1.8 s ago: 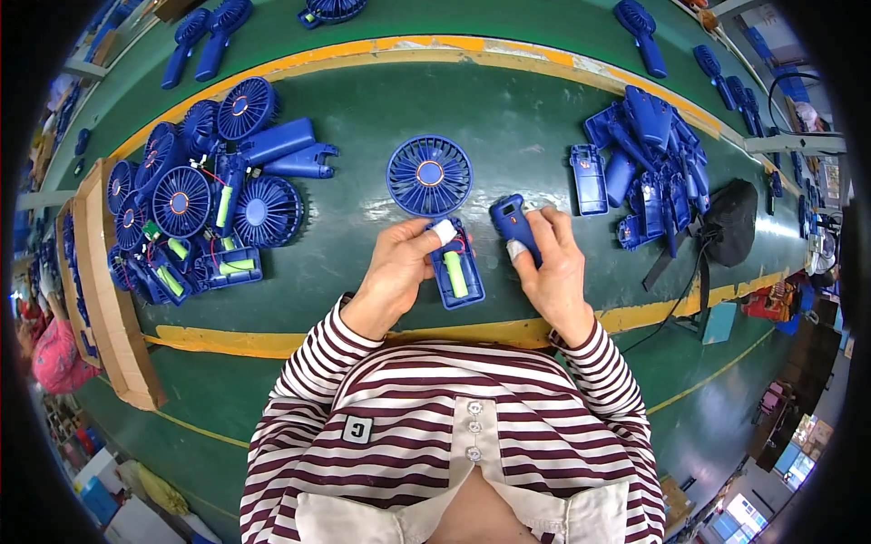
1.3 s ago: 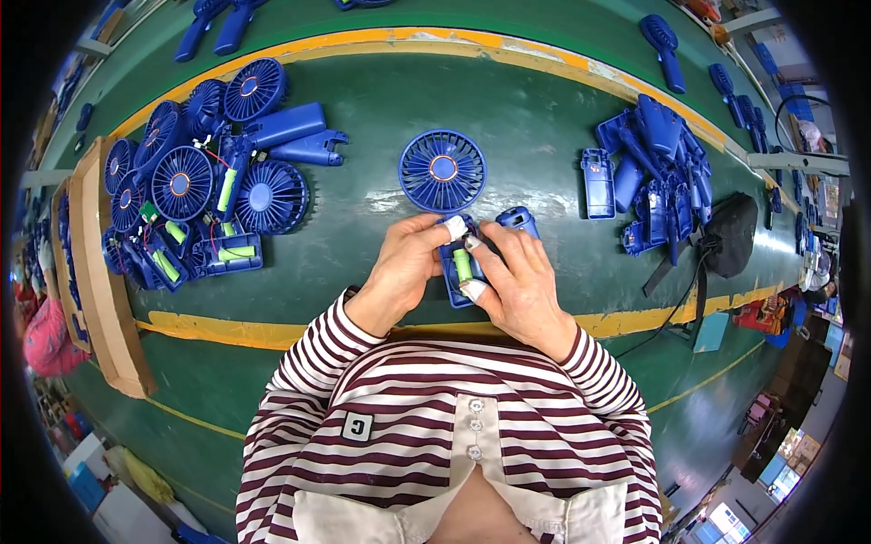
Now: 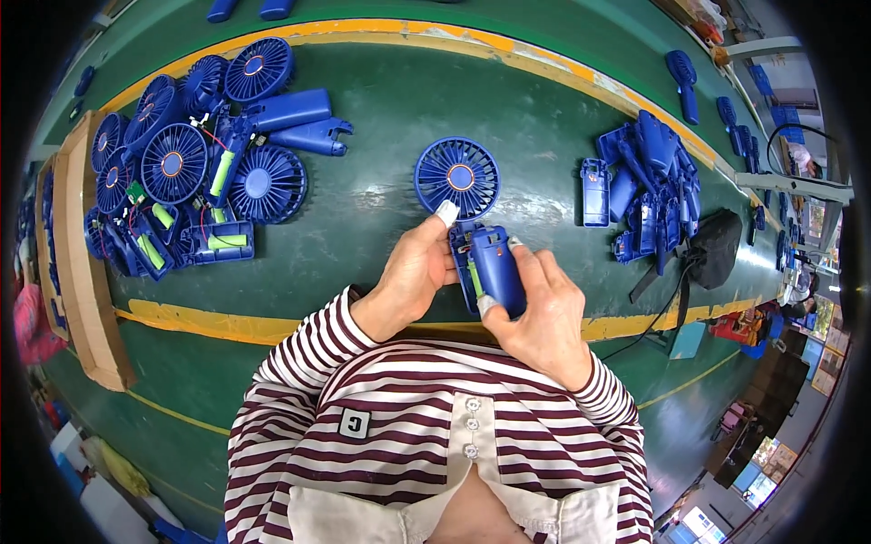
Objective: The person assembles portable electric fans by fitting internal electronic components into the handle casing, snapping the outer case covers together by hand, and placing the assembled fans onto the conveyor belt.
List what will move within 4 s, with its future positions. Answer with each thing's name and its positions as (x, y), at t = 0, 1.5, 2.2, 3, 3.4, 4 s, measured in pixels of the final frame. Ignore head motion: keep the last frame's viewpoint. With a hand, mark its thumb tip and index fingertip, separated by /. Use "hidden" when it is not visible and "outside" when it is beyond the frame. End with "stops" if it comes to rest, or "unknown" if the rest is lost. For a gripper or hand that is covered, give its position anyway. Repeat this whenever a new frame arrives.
blue handheld fan: (461, 204) (463, 202) (458, 199) (443, 207) (479, 147) (535, 46)
blue handle cover: (497, 269) (475, 265) (474, 266) (462, 264) (505, 198) hidden
left hand: (444, 203)/(475, 219) (474, 224)/(483, 227) (466, 230)/(474, 221) (463, 249)/(470, 222) (462, 231)/(463, 197) (471, 255)/(483, 240)
right hand: (497, 299)/(520, 245) (475, 290)/(495, 242) (469, 264)/(454, 257) (450, 268)/(448, 247) (494, 214)/(503, 182) (493, 102)/(523, 65)

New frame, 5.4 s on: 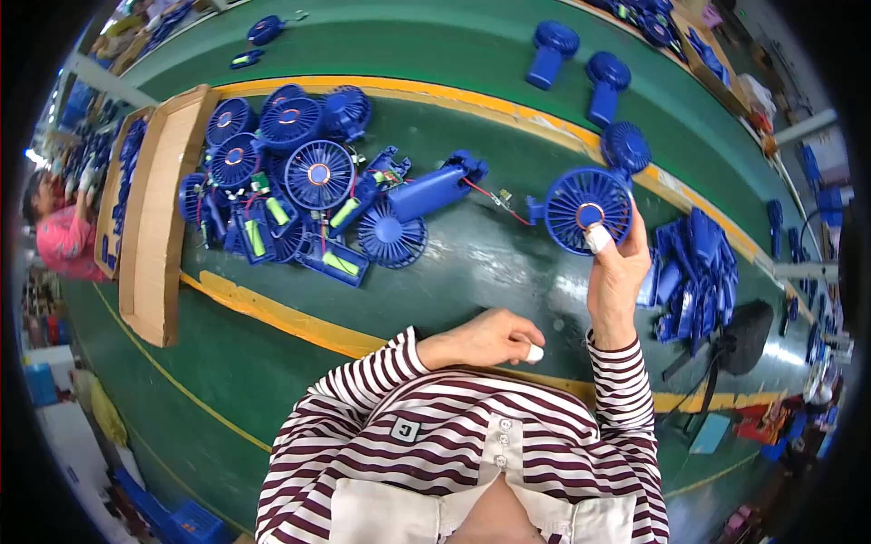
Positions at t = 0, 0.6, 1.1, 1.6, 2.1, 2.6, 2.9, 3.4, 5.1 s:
round blue fan head: (588, 212) (626, 277) (655, 287) (660, 257) (615, 243) (577, 239) (565, 226) stops
blue handle casing with battery: (429, 192) (534, 233) (568, 261) (538, 284) (524, 298) (522, 299) (514, 300) (514, 305) (544, 309)
blue handle casing with battery: (467, 167) (486, 238) (468, 216) stops
left hand: (532, 352)/(539, 345) (476, 269)/(488, 239) (544, 290)/(569, 252) (551, 280)/(562, 267) (555, 296)/(554, 277) (551, 291)/(549, 280) (544, 267)/(543, 274) (541, 259)/(549, 275) (557, 268)/(563, 275)
right hand: (592, 226)/(619, 191) (630, 291)/(658, 269) (658, 301)/(680, 281) (674, 267)/(677, 248) (636, 244)/(630, 223) (598, 236)/(592, 215) (593, 234)/(590, 214) (548, 289)/(564, 274) (562, 307)/(565, 303)

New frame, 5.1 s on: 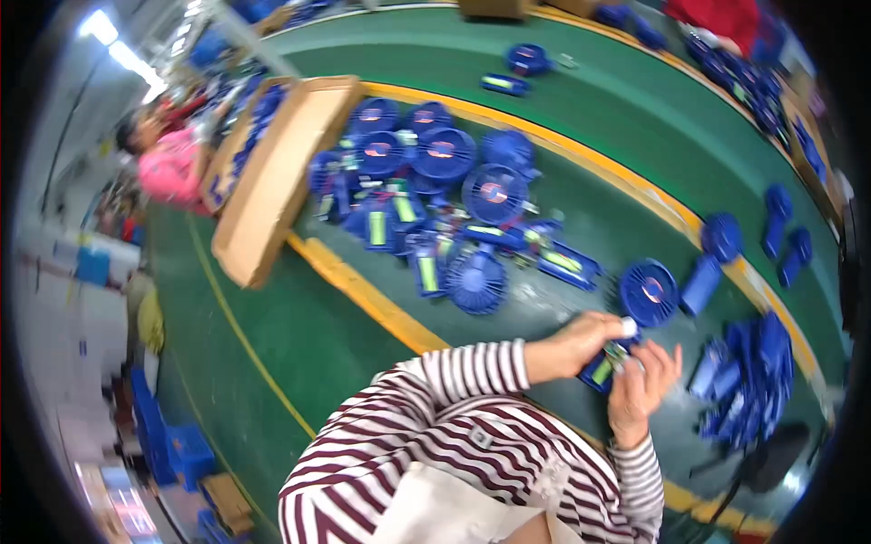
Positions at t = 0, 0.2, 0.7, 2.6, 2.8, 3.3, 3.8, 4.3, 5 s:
round blue fan head: (648, 292) (634, 282) (641, 293) (635, 295) (636, 295) (633, 297) (624, 297) (622, 277) (616, 290)
left hand: (630, 328)/(634, 336) (616, 319)/(625, 324) (619, 316)/(626, 328) (617, 320)/(621, 337) (616, 322)/(620, 338) (612, 342)/(618, 347) (602, 341)/(609, 344) (610, 331)/(618, 329) (606, 341)/(617, 330)
right hand: (624, 366)/(627, 361) (614, 361)/(620, 356) (629, 360)/(634, 349) (634, 364)/(637, 346) (633, 364)/(635, 344) (622, 365)/(626, 350) (621, 358)/(624, 352) (626, 355)/(634, 336) (604, 345)/(613, 317)

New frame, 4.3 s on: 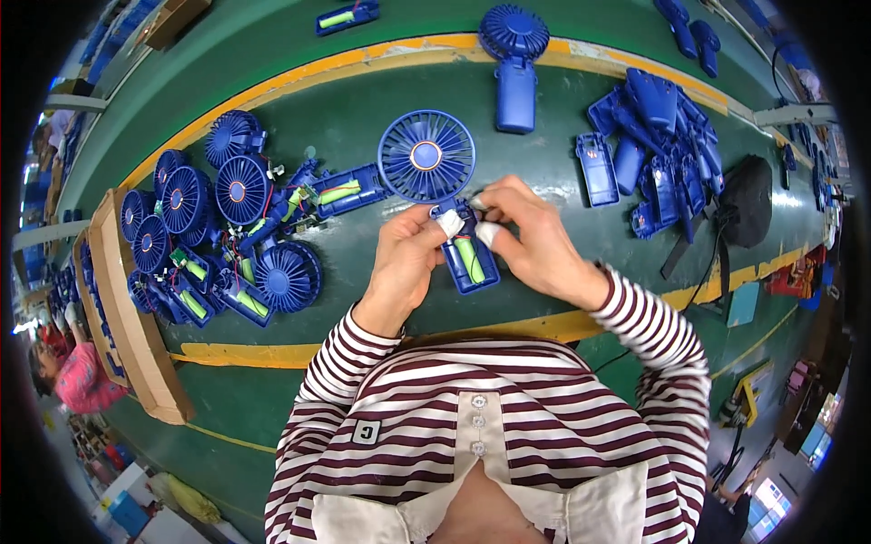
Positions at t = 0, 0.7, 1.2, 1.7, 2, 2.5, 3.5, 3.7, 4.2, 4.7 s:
blue handle cover: (596, 169) (596, 169) (596, 169) (595, 160) (588, 162) (551, 223) (483, 268) stops
round blue fan head: (426, 156) (429, 173) (383, 148) (425, 152) (434, 168) (448, 177) (449, 190) (448, 189) (448, 186) (451, 178)
blue handle casing with battery: (467, 253) (464, 261) (427, 235) (458, 251) (460, 261) (478, 269) (470, 274) (468, 272) (474, 270) (476, 266)
left hand: (452, 219)/(462, 209) (454, 233)/(458, 213) (409, 201)/(423, 192) (446, 216)/(461, 210) (450, 226)/(463, 220) (467, 233)/(479, 227) (447, 220)/(479, 228) (447, 219)/(480, 229) (452, 217)/(481, 228) (471, 217)/(486, 226)
right hand: (488, 231)/(481, 206) (459, 236)/(452, 199) (511, 200)/(530, 158) (585, 194)/(612, 163) (592, 198)/(604, 169) (560, 244)/(577, 207) (490, 291)/(501, 240) (490, 289)/(500, 240) (487, 287)/(499, 241) (482, 283)/(498, 238)

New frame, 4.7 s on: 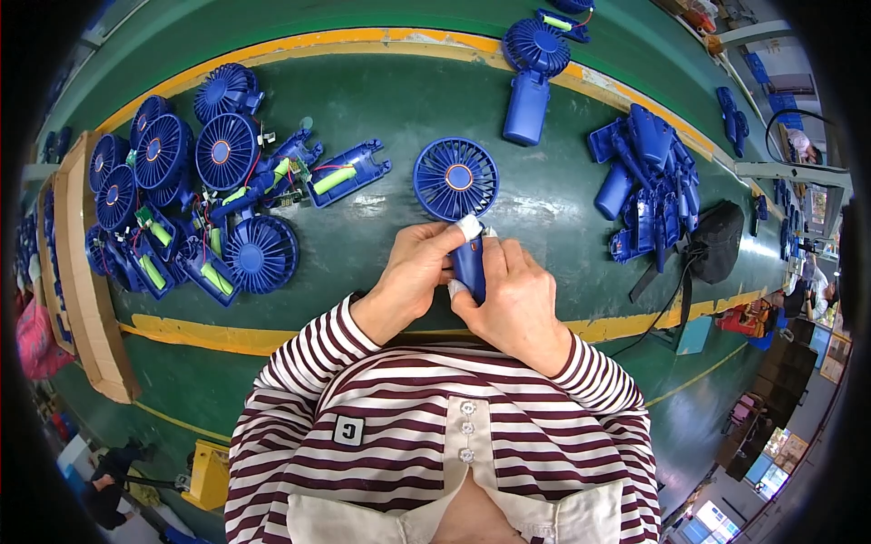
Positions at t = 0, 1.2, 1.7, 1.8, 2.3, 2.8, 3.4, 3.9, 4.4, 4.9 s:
blue handle cover: (468, 265) (466, 258) (473, 163) hidden hidden hidden hidden hidden hidden hidden
round blue fan head: (456, 178) (437, 169) (429, 85) (439, 47) (442, 22) stops
blue handle casing with battery: (463, 269) (467, 265) (474, 167) (471, 112) (474, 83) stops
round blue fan head: (225, 151) (225, 151) (225, 151) (225, 151) (225, 151) (276, 157) (271, 178) (197, 206) (383, 101) (613, 224)
blue handle casing with battery: (346, 173) (346, 173) (346, 173) (346, 173) (331, 185) (395, 231) (389, 232) (375, 216) (350, 191) (458, 225)
round blue fan head: (226, 91) (226, 91) (226, 91) (226, 91) (226, 91) (267, 93) (233, 133) stops
blue handle casing with battery: (245, 194) (245, 194) (245, 194) (245, 194) (245, 194) (299, 204) (291, 226) (206, 277) (290, 189) (440, 167)
left hand: (464, 220)/(475, 231) (469, 247)/(475, 221) (441, 228)/(448, 201) (452, 253)/(466, 228) (451, 298)/(467, 286) (397, 230)/(426, 224) (367, 222)/(396, 213) (356, 215)/(389, 210) (328, 211)/(350, 201) (389, 210)/(387, 174)
right hand: (465, 287)/(488, 244) (457, 267)/(461, 248) (462, 184)/(482, 142) (468, 136)/(496, 94) (375, 188)/(348, 140) (424, 247)/(406, 192) (285, 184)/(253, 124) (200, 220)/(166, 135) (403, 131)/(486, 29) (613, 225)/(626, 201)

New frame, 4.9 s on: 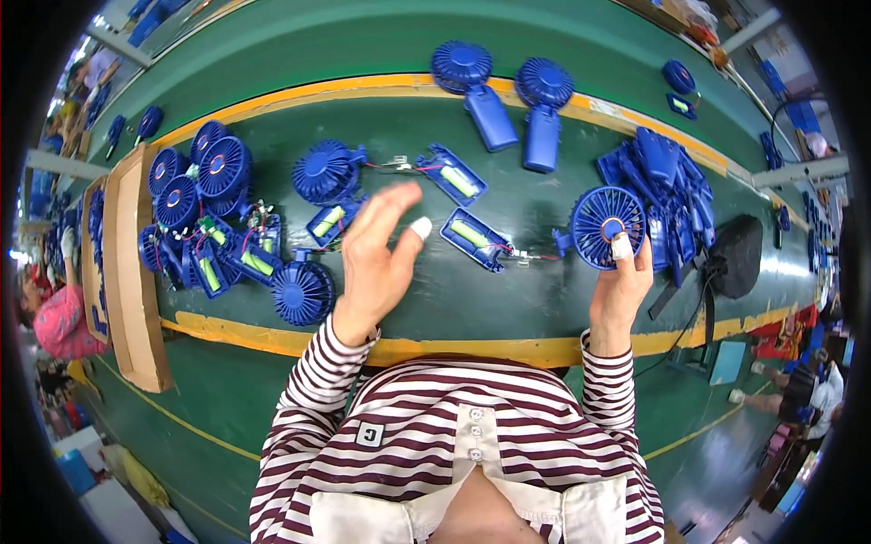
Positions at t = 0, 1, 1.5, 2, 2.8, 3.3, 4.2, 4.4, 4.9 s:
round blue fan head: (608, 227) (641, 221) (591, 209) (516, 198) (448, 158) (479, 184) (471, 178) (474, 183) (473, 187)
blue handle casing with battery: (475, 239) (513, 258) (469, 263) (478, 272) (450, 249) (458, 279) (471, 268) stops
left hand: (416, 227)/(415, 196) (500, 275)/(503, 238) (473, 236)/(488, 245) (499, 266)/(501, 245) (451, 200)/(461, 213) (468, 231)/(477, 233) (462, 226)/(480, 224) (457, 220)/(473, 226) (459, 215)/(486, 224)
right hand: (618, 236)/(632, 214) (640, 229)/(650, 204) (604, 217)/(601, 185) (529, 198)/(528, 168) (492, 257)/(505, 234) (472, 249)/(470, 234) (492, 267)/(493, 258) (496, 252)/(494, 243) (516, 239)/(498, 225)

